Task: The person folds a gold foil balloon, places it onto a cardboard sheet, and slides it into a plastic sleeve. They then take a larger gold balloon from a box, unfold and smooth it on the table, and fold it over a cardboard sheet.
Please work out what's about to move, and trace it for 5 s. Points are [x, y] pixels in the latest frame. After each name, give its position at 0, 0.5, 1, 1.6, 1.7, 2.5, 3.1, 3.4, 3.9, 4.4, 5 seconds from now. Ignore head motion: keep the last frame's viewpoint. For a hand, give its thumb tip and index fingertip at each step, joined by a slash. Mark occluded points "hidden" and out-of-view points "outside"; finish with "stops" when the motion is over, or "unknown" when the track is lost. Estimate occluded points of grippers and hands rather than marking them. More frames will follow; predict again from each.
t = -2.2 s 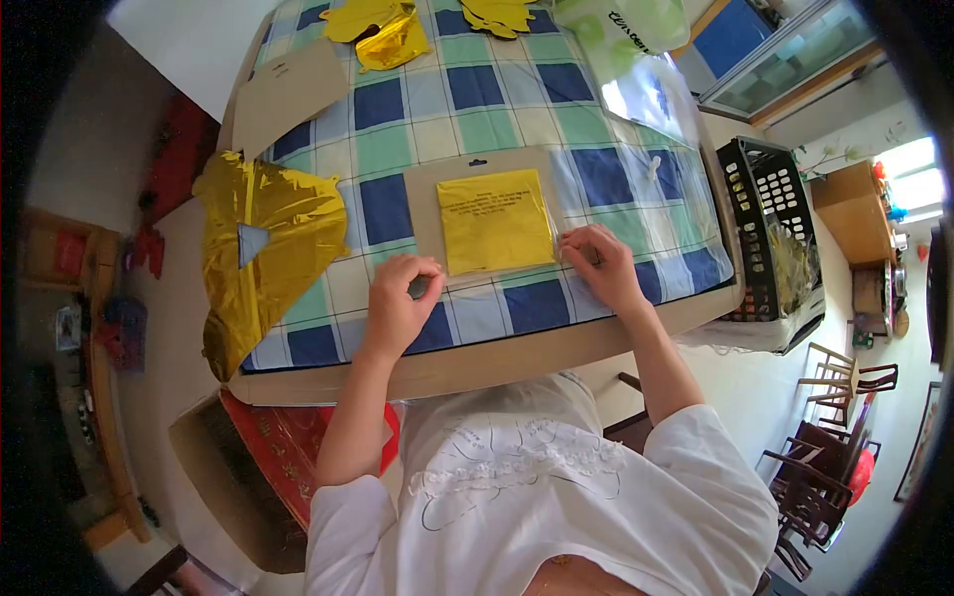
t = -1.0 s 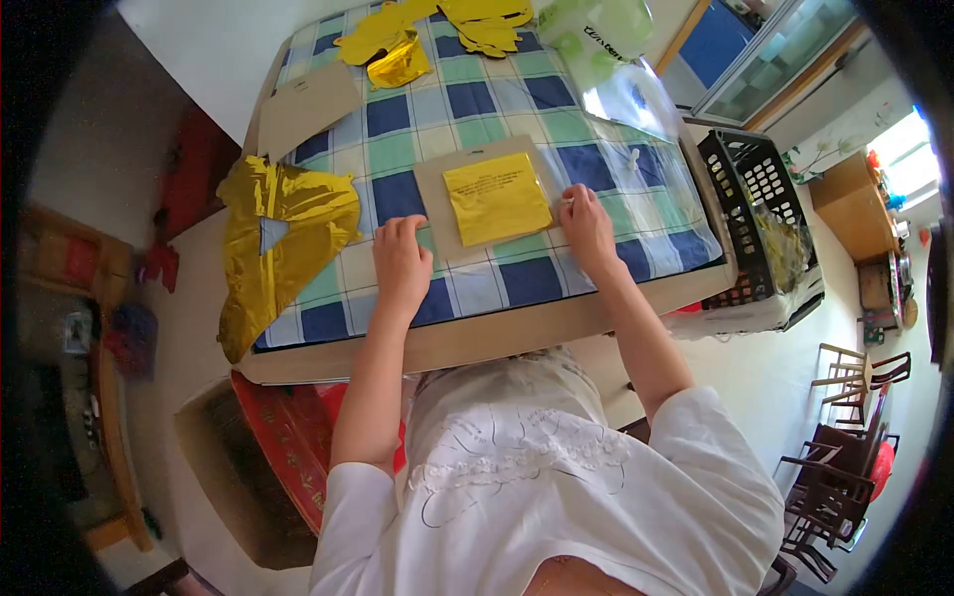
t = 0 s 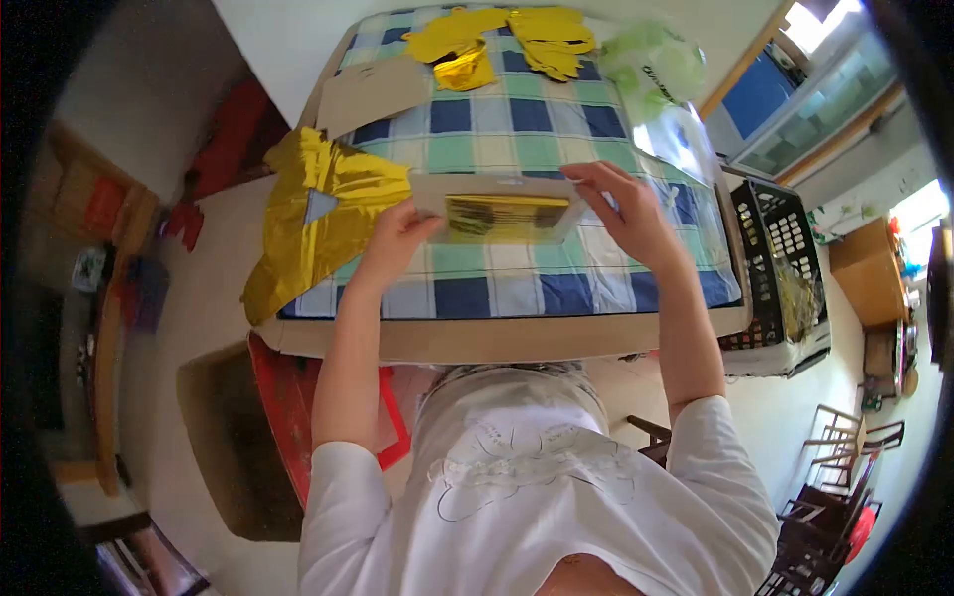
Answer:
packaged gold balloon with cardboard in clear sleeve: [499, 213] [238, 282] [192, 397] [233, 405] [264, 408] hidden hidden hidden hidden hidden hidden
gold foil letter A balloon: [340, 206] [340, 206] [340, 206] [340, 206] [340, 206] [340, 206] [340, 206] [340, 206] [340, 206] [304, 238] [242, 260]
left hand: [439, 224]/[441, 210] [231, 398]/[233, 398] [272, 442]/[270, 428] [232, 405]/[230, 396] [241, 413]/[243, 407] [249, 416]/[251, 418] [248, 328]/[250, 321] [394, 230]/[394, 211] [394, 231]/[393, 216] [355, 199]/[357, 199] [160, 232]/[168, 234]
right hand: [581, 192]/[568, 170] [303, 237]/[301, 227] [240, 390]/[226, 380] [247, 405]/[235, 402] [254, 385]/[239, 386] [324, 348]/[313, 343] [408, 208]/[393, 202] [424, 183]/[410, 175] [372, 123]/[360, 109] [390, 205]/[367, 193] [393, 218]/[369, 207]

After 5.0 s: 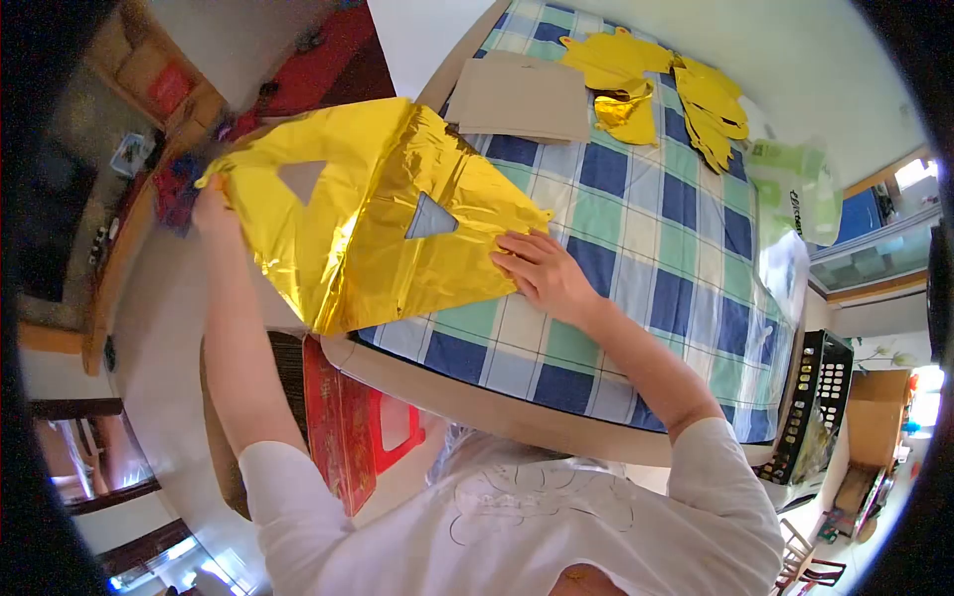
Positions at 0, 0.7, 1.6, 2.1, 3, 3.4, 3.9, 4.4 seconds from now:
gold foil letter A balloon: [306, 223] [184, 215] [648, 292] [655, 280] stops
gold foil letter balloon: hidden hidden hidden hidden hidden [713, 142] [734, 115] outside
gold foil letter balloon: [710, 112] [710, 112] [710, 112] [710, 112] [716, 110] [725, 117] [741, 104] [697, 15]
left hand: [216, 173]/[225, 175] [117, 197]/[112, 200] [643, 424]/[661, 388] [628, 306]/[644, 259] [692, 208]/[695, 192] [704, 130]/[703, 145] [722, 80]/[718, 85] outside
right hand: [518, 275]/[498, 256] [517, 277]/[498, 257] [746, 312]/[748, 296] [710, 302]/[723, 272] [736, 142]/[739, 142] [734, 152]/[738, 157] [783, 75]/[787, 82] [831, 61]/[832, 64]

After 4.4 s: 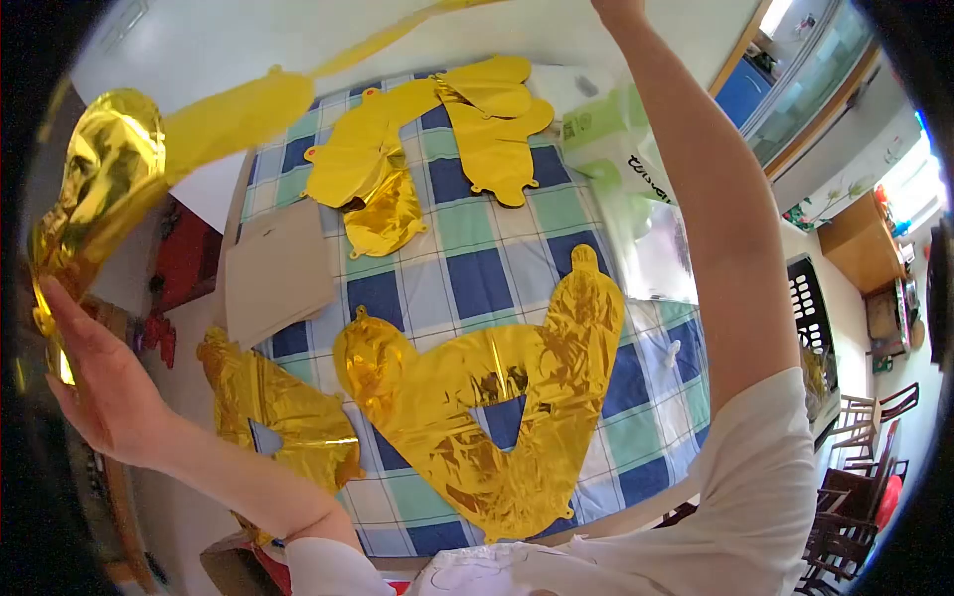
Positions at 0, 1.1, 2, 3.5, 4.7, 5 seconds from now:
gold foil letter balloon: [112, 179] [119, 359] [141, 342] [501, 470] [508, 458] [512, 432]
gold foil letter balloon: [395, 33] [479, 136] [507, 86] [503, 129] stops
left hand: [62, 388]/[47, 288] [100, 432]/[89, 409] [119, 430]/[107, 410] [499, 506]/[501, 484] [481, 520]/[462, 495] [473, 521]/[459, 498]
right hand: outside [498, 212]/[486, 194] [509, 131]/[510, 116] [549, 364]/[530, 349] [559, 444]/[576, 425] [512, 454]/[506, 424]

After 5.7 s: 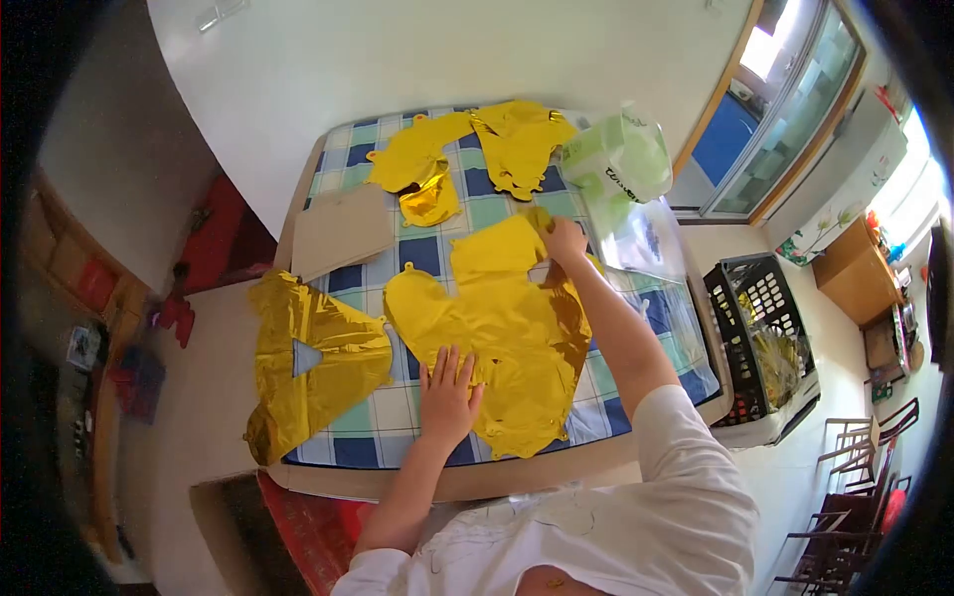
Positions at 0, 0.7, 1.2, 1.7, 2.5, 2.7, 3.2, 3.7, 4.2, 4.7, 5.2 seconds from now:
left hand: [479, 387]/[469, 356] [471, 373]/[462, 344] [483, 376]/[482, 346] [481, 366]/[472, 332] [518, 394]/[519, 364] [517, 392]/[520, 364] [510, 387]/[512, 371] [511, 388]/[511, 370] [443, 282]/[444, 264] [405, 169]/[400, 174] [394, 157]/[390, 147]
right hand: [542, 232]/[553, 229] [509, 362]/[499, 334] [508, 363]/[498, 337] [537, 325]/[537, 299] [564, 297]/[572, 275] [564, 298]/[570, 278] unknown

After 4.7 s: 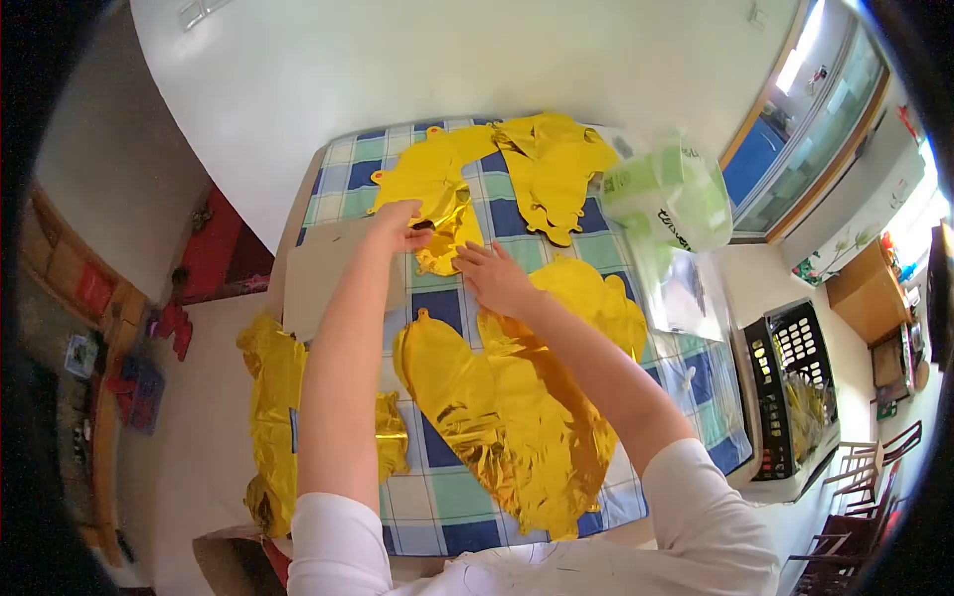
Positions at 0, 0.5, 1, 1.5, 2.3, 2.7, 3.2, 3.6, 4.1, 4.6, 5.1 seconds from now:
gold foil letter balloon with orange valve: [428, 185] [439, 190] [435, 193] [434, 191] [435, 198] [419, 154] [375, 118] [372, 88] outside [399, 87] [506, 282]
left hand: [419, 201]/[413, 206] [405, 184]/[399, 171] [449, 259]/[446, 257] [441, 250]/[443, 251] [435, 224]/[430, 221] [383, 120]/[385, 119] [323, 17]/[327, 9] unknown
right hand: [467, 282]/[456, 261] [466, 280]/[458, 263] [491, 256]/[480, 250] [483, 278]/[472, 255] [472, 273]/[454, 253] [464, 276]/[447, 262] [465, 276]/[447, 264] unknown

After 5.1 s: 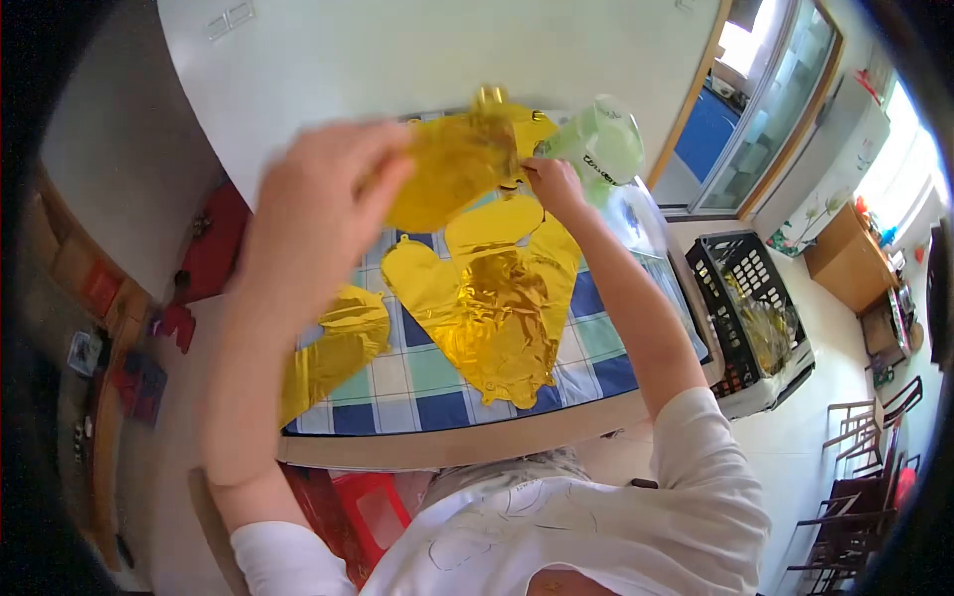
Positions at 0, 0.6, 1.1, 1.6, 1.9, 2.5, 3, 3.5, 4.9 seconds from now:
gold foil letter balloon with orange valve: [447, 167] [491, 278] [497, 287] stops
left hand: [394, 165]/[396, 135] [518, 393]/[521, 367] [456, 351]/[448, 326] [471, 324]/[473, 304] [450, 326]/[450, 304] [446, 324]/[446, 306] [497, 329]/[499, 311] [506, 332]/[508, 311] [504, 303]/[499, 279]
right hand: [527, 171]/[521, 165] [545, 238]/[533, 204] [556, 292]/[554, 275] [555, 294]/[553, 275] [552, 300]/[548, 281] stops

